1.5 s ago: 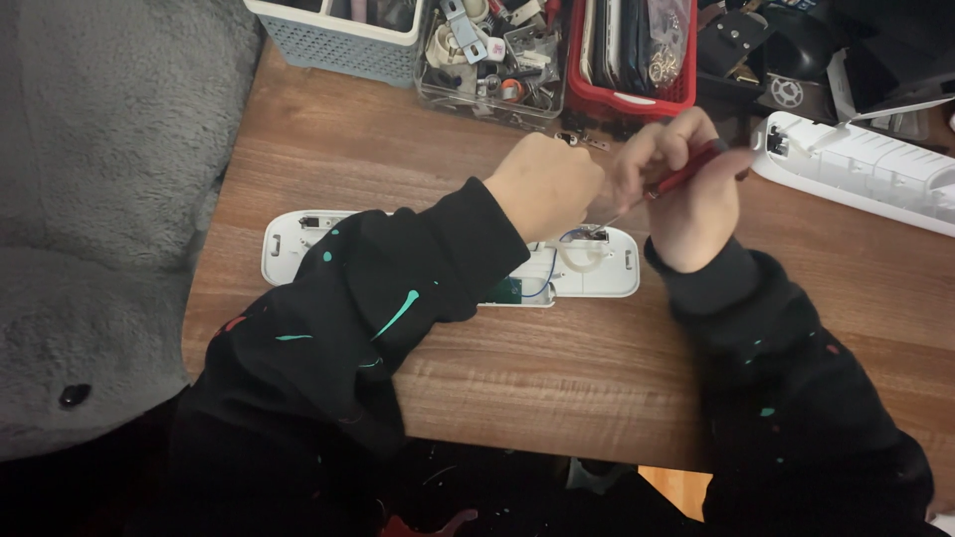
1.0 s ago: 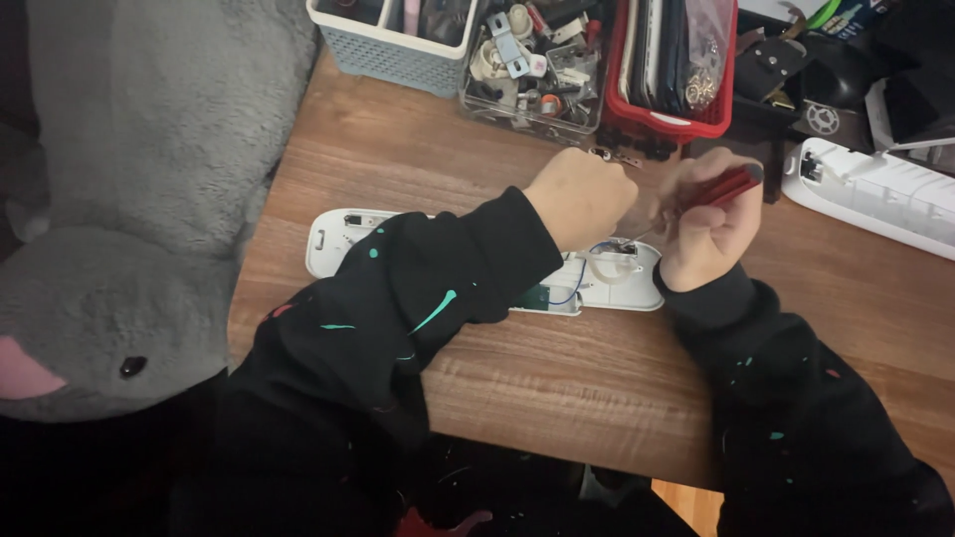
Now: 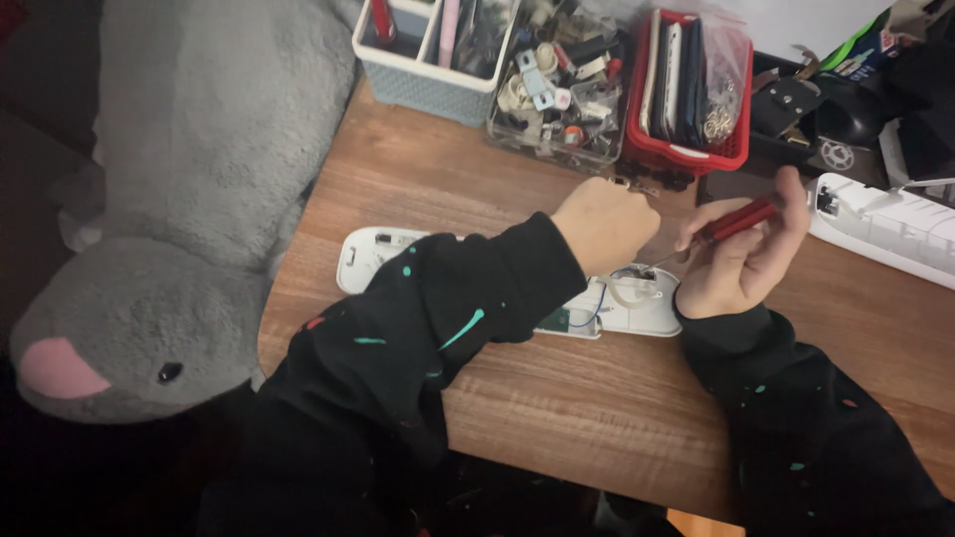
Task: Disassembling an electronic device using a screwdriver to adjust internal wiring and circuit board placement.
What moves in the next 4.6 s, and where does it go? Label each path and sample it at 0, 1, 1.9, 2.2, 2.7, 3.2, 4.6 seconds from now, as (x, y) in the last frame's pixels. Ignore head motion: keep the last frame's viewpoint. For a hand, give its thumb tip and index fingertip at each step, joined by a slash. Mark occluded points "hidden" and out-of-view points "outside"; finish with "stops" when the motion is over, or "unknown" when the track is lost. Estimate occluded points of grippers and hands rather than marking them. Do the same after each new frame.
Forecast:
red-handled screwdriver: (725, 228) (730, 221) (687, 202) (684, 206) (682, 204) stops
left hand: (633, 233)/(628, 240) (627, 228)/(625, 239) (637, 191)/(645, 187) (636, 198)/(642, 191) (656, 234)/(659, 240) (659, 245)/(672, 248) (652, 268)/(637, 272)
right hand: (758, 226)/(783, 173) (744, 228)/(796, 181) (647, 202)/(658, 192) (643, 202)/(656, 198) (652, 197)/(649, 186) stops

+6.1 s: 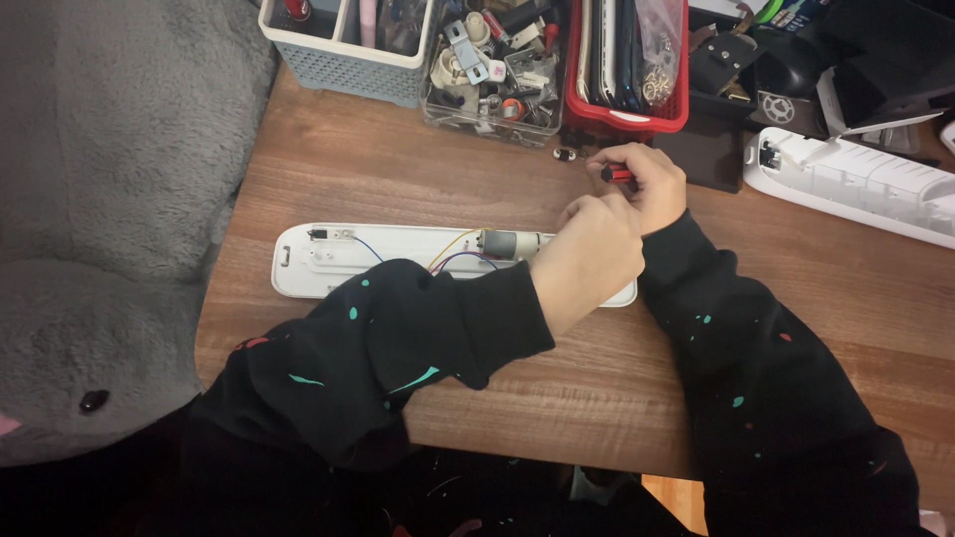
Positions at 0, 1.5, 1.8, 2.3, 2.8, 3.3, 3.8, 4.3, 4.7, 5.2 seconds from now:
left hand: (608, 246)/(592, 244) (604, 242)/(589, 245) (605, 238)/(589, 242) (604, 237)/(586, 244) (601, 235)/(591, 250) (613, 223)/(609, 236) (613, 228)/(607, 237) (606, 236)/(600, 246) stops

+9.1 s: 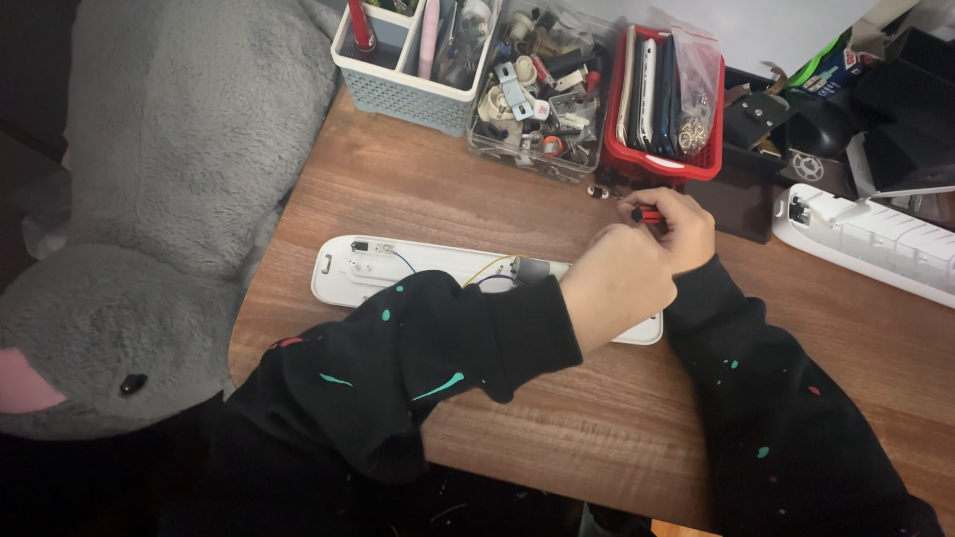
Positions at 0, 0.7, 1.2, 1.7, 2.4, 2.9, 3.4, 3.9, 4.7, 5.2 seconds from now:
left hand: (628, 271)/(627, 280) (629, 275)/(632, 280) (635, 275)/(629, 283) (632, 272)/(630, 284) (640, 261)/(640, 273) (627, 271)/(625, 280) (624, 270)/(624, 279) (632, 269)/(635, 275) (628, 269)/(626, 280) (638, 252)/(638, 260)

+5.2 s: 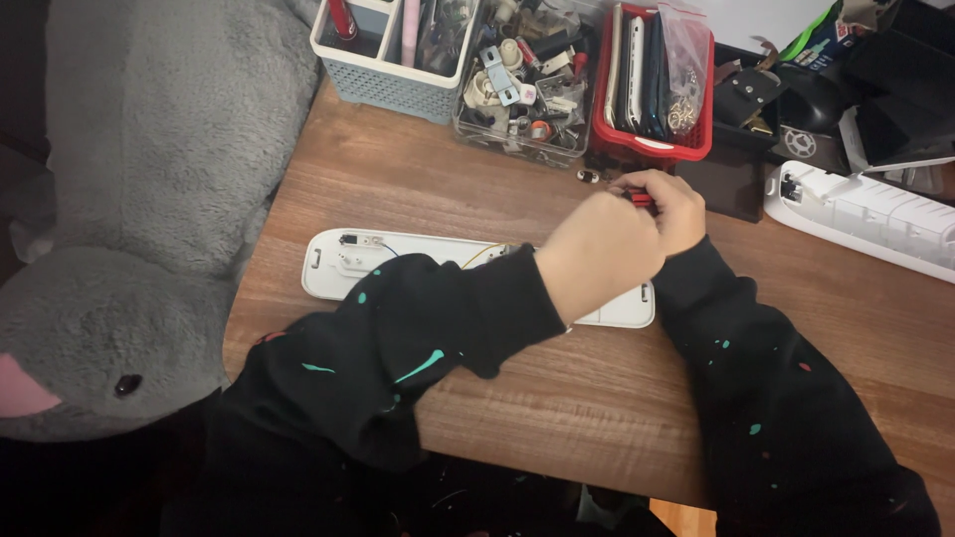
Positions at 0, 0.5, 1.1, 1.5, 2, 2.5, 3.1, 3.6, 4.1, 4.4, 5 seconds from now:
red-handled screwdriver: (645, 198) (660, 202) (665, 201) (656, 213) (675, 251) (678, 249) (675, 207) (686, 208) (680, 205) (665, 221) (668, 220)
small white plastic bracket: hidden (605, 264) (605, 264) (605, 264) (605, 264) (615, 265) (618, 197) (639, 198) (641, 198) stops
left hand: (629, 236)/(629, 244) (611, 193)/(611, 194) (631, 184)/(632, 188) (606, 192)/(602, 196) (585, 208)/(581, 204) (573, 199)/(581, 222) (562, 181)/(571, 197) (562, 183)/(573, 200) (602, 189)/(604, 180) (621, 189)/(616, 179) (633, 189)/(621, 181)
right hand: (618, 187)/(614, 182) (623, 196)/(633, 186) (635, 182)/(641, 198) (625, 208)/(630, 210) (625, 287)/(633, 258) (641, 275)/(645, 260) (648, 214)/(650, 187) (663, 215)/(671, 197) (640, 201)/(653, 174) (624, 201)/(635, 186) (627, 191)/(644, 184)

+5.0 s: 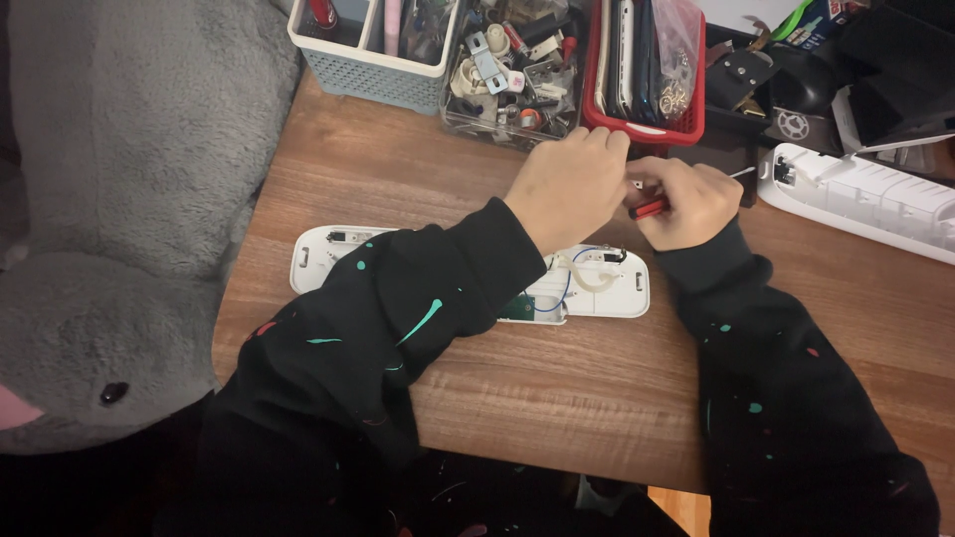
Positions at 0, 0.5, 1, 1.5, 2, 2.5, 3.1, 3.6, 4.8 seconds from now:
red-handled screwdriver: (658, 206) (666, 203) (707, 180) (673, 200) (670, 200) (671, 200) (671, 199) (684, 194) (681, 192)
left hand: (622, 175)/(610, 167) (622, 170)/(617, 160) (630, 170)/(617, 162) (609, 183)/(598, 181) (610, 186)/(597, 184) (609, 187)/(598, 184) (609, 186)/(596, 184) (611, 193)/(602, 185) (613, 194)/(604, 186)
right hand: (616, 178)/(633, 170) (637, 169)/(641, 166) (687, 156)/(684, 147) (640, 197)/(659, 182) (645, 198)/(658, 182) (642, 194)/(664, 187) (646, 195)/(660, 182) (650, 178)/(659, 174) (651, 170)/(660, 167)

